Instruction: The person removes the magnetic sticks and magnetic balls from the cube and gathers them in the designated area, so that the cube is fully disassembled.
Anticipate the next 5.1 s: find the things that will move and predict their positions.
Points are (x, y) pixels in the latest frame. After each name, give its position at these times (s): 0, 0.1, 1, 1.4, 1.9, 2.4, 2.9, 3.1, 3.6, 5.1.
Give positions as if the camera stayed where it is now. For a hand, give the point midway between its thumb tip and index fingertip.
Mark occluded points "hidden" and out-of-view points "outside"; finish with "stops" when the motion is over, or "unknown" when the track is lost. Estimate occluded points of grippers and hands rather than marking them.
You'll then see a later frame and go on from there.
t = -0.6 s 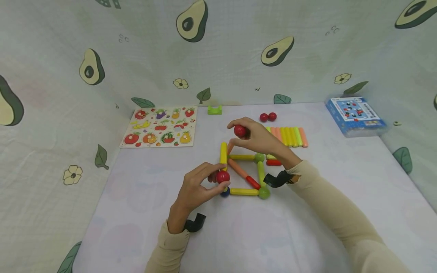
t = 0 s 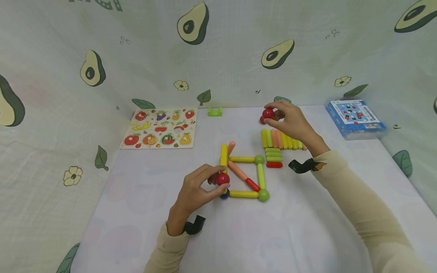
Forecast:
red magnetic ball: (268, 114) (272, 112) (283, 114) stops
long yellow magnetic stick: (224, 156) (224, 156) (224, 156) (224, 156) (224, 156) (224, 156) (226, 162) (230, 152) (284, 123) (309, 139)
right hand: (268, 115) (272, 113) (284, 114) (284, 117) (272, 116) (232, 152) (231, 162) (236, 151) (287, 123) (266, 158)

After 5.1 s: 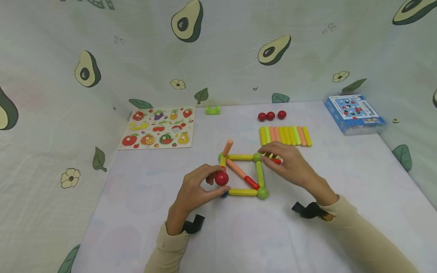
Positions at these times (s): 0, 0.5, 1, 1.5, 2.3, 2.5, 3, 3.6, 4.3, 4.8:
red magnetic ball: (221, 178) (220, 177) (225, 170) (259, 133) (293, 112) (292, 114) stops
short red magnetic stick: (220, 172) (220, 172) (220, 172) (220, 172) (220, 172) (220, 172) (220, 172) (220, 172) (226, 166) (269, 154)
right hand: (264, 156) (218, 182) (223, 175) (260, 136) (295, 112) (294, 114) (293, 115) (236, 165) (227, 172) (272, 159)

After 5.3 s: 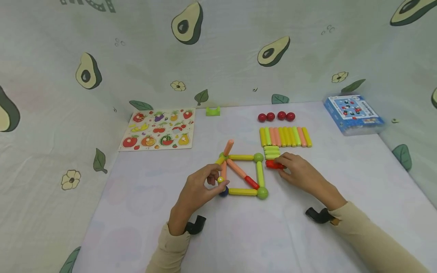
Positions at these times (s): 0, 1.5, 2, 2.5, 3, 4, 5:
short red magnetic stick: (274, 165) (275, 178) (273, 166) stops
long yellow magnetic stick: (221, 180) (221, 182) (221, 182) (221, 182) (221, 182) (221, 182) (238, 160)
left hand: (225, 179) (223, 192) (223, 193) (223, 193) (223, 196) (222, 193) (221, 191)
right hand: (279, 169) (280, 177) (279, 168) (275, 164) (277, 164) (247, 182) (241, 169)

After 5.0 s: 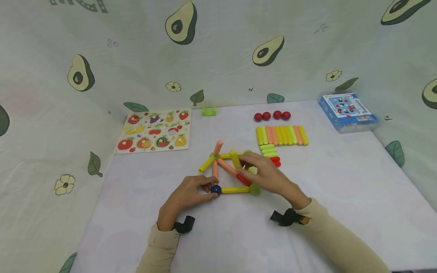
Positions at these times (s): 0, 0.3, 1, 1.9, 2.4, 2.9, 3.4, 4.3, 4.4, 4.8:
long yellow magnetic stick: (236, 160) (267, 140) (310, 128) (307, 134) stops
long pink magnetic stick: (218, 148) (218, 148) (218, 148) (218, 148) (218, 148) (219, 148) (221, 142) (278, 126) (287, 125) (311, 125)
right hand: (238, 169) (274, 147) (317, 132) (306, 138) (245, 153) (216, 154) (222, 149) (288, 126) (297, 125) (321, 127)

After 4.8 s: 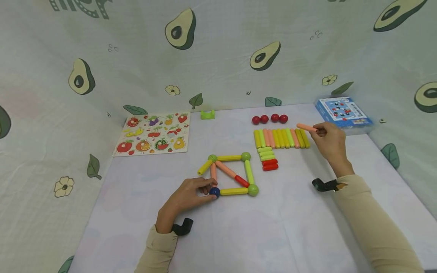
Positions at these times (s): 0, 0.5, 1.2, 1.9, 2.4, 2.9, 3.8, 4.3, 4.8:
long pink magnetic stick: (307, 127) (309, 133) (309, 137) stops
long yellow magnetic stick: (205, 167) (205, 167) (205, 167) (205, 167) (204, 167) (198, 171) (231, 136) (272, 128) (310, 128)
right hand: (317, 129) (322, 136) (317, 141) (237, 159) (208, 163) (205, 167) (236, 141) (281, 134) (318, 134)

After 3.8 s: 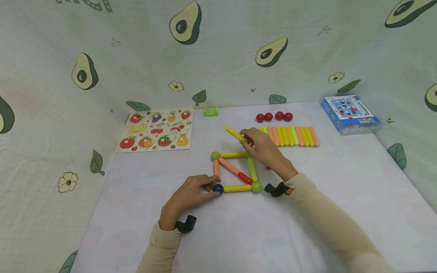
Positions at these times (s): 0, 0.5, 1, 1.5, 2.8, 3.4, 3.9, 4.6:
long yellow magnetic stick: (236, 134) (278, 127) (316, 127) (321, 134) stops
green magnetic ball: (257, 187) (257, 187) (257, 187) (257, 187) (257, 186) (264, 185) (264, 131) (251, 116)
right hand: (241, 139) (286, 133) (325, 133) (330, 137) (254, 192) (257, 189) (264, 131) (253, 116)

